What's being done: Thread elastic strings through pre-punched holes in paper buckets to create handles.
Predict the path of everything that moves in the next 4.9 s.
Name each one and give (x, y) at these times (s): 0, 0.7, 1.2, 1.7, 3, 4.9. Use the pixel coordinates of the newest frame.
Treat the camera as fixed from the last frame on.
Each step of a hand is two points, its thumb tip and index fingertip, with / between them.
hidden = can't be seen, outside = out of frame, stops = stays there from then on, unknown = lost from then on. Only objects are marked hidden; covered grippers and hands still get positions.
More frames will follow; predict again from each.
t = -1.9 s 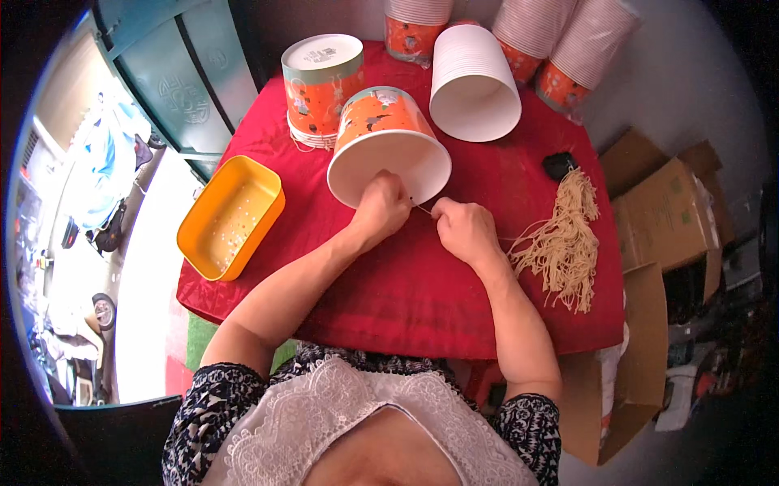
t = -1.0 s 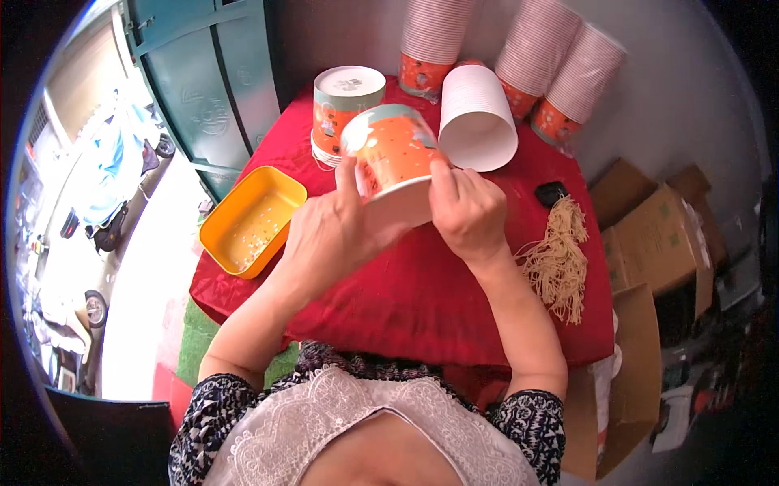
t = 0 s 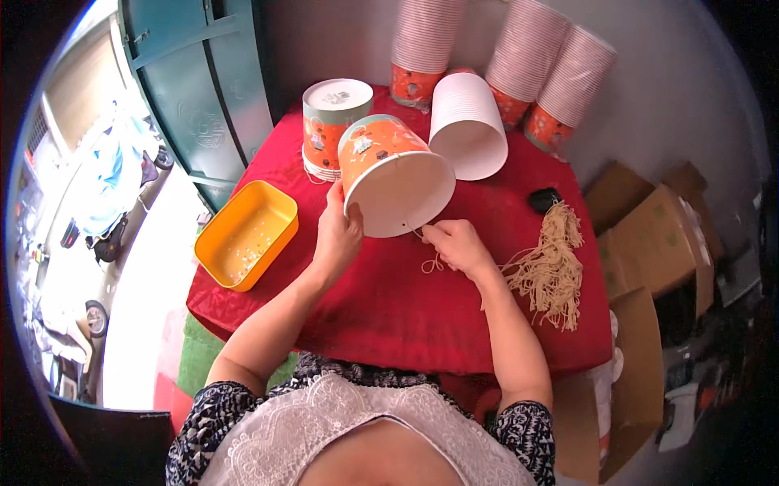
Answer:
orange patterned paper bucket: (393, 175) (394, 188) (394, 188) (394, 188) (394, 188) (391, 214)
beige elastic string: (430, 253) (430, 255) (431, 256) (436, 252) (413, 244) (435, 254)
left hand: (355, 199)/(346, 177) (395, 332)/(471, 349) (297, 419)/outside (456, 383)/(459, 381) (403, 255)/(399, 257) (354, 253)/(374, 231)
right hand: (426, 226)/(428, 243) (433, 234)/(429, 238) (432, 234)/(428, 235) (445, 224)/(437, 229) (431, 236)/(423, 230) (425, 278)/(432, 282)

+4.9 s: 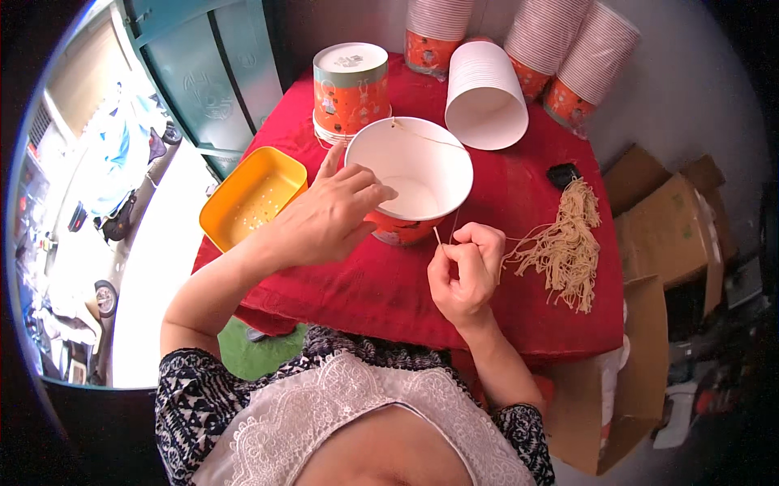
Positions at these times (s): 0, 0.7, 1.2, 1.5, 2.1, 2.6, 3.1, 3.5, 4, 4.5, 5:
orange patterned paper bucket: (408, 180) (410, 179) (411, 176) (409, 176) (414, 153) (412, 153) (416, 164) (408, 167) (403, 169) stops
beige elastic string: (453, 224) (434, 229) (431, 139) (430, 137) (448, 128) (444, 183) (430, 208) (414, 189) (414, 201) (401, 225) (402, 225)
left hand: (367, 220)/(389, 196) (364, 220)/(383, 195) (418, 206)/(434, 200) (428, 214)/(420, 212) (412, 210)/(407, 205) (412, 218)/(406, 211) (418, 227)/(417, 223) (421, 221)/(418, 218) (426, 230)/(420, 232) (419, 230)/(419, 228) (416, 227)/(420, 224)
right hand: (441, 248)/(449, 252) (441, 238)/(446, 244) (440, 227)/(444, 228) (437, 229)/(444, 225) (456, 211)/(458, 207) (440, 213)/(441, 214) (442, 220)/(440, 220) (438, 224)/(437, 224) (455, 216)/(450, 210) (433, 258)/(435, 255) (434, 223)/(434, 215)

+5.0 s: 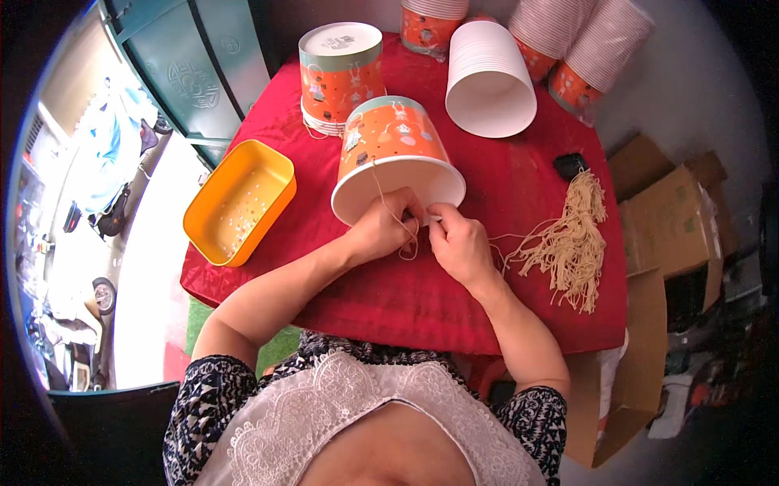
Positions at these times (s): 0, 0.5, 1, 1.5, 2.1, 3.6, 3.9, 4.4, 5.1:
beige elastic string: (398, 220) (400, 219) (406, 212) (404, 211) (407, 210) (396, 201) (395, 200) (401, 202) (411, 216)
left hand: (413, 222)/(418, 219) (415, 225)/(416, 218) (423, 215)/(419, 215) (414, 224)/(413, 226) (415, 219)/(421, 208) (410, 221)/(410, 212) (410, 222)/(409, 213) (406, 217)/(404, 212) (397, 210)/(396, 208)

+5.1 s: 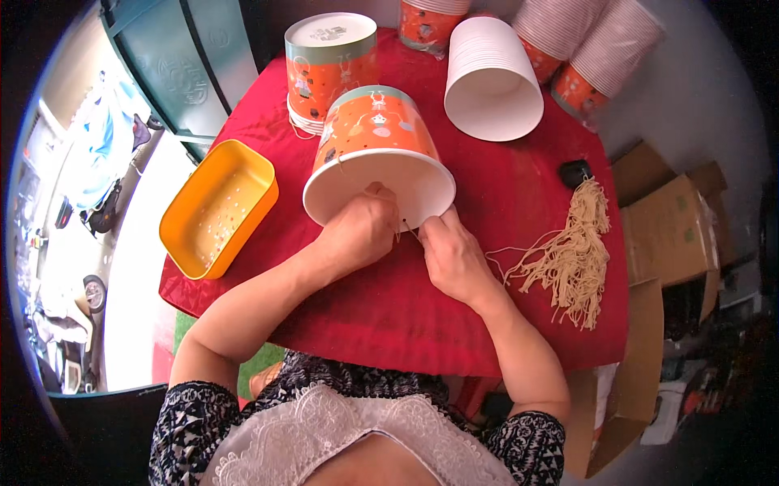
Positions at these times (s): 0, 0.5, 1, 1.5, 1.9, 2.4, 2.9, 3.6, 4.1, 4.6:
beige elastic string: (405, 226) (413, 214) (413, 223) (419, 221) (416, 217) (423, 229) (398, 199) (415, 222) (399, 217) (398, 206)
left hand: (390, 219)/(389, 216) (413, 223)/(413, 229) (408, 230)/(408, 224) (410, 233)/(415, 221) (408, 230)/(411, 223) (406, 226)/(407, 226) (409, 230)/(412, 223) (407, 229)/(411, 225) (406, 231)/(414, 225) (409, 218)/(407, 219)
right hand: (429, 235)/(430, 230) (432, 237)/(429, 229) (425, 233)/(426, 231) (432, 230)/(435, 224) (430, 229)/(433, 224) (458, 241)/(452, 229) (424, 228)/(424, 208) (427, 237)/(431, 224) (423, 230)/(427, 224) (421, 230)/(423, 216)

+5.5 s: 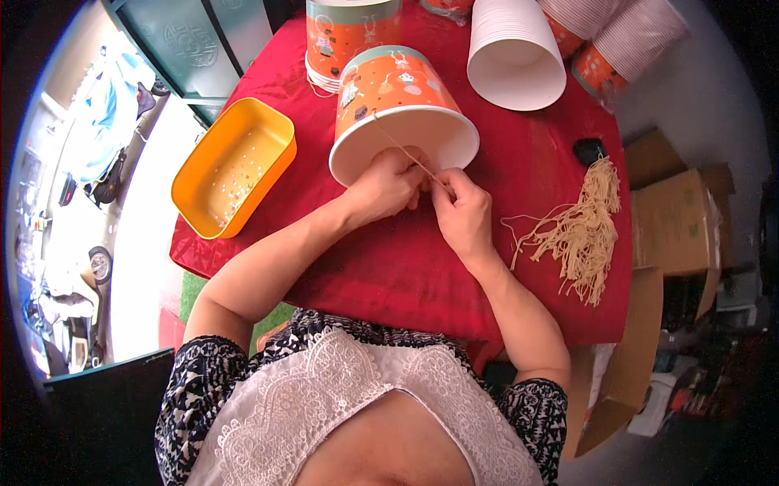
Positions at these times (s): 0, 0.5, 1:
left hand: (424, 171)/(427, 182) (415, 172)/(421, 167) (414, 186)/(419, 184)

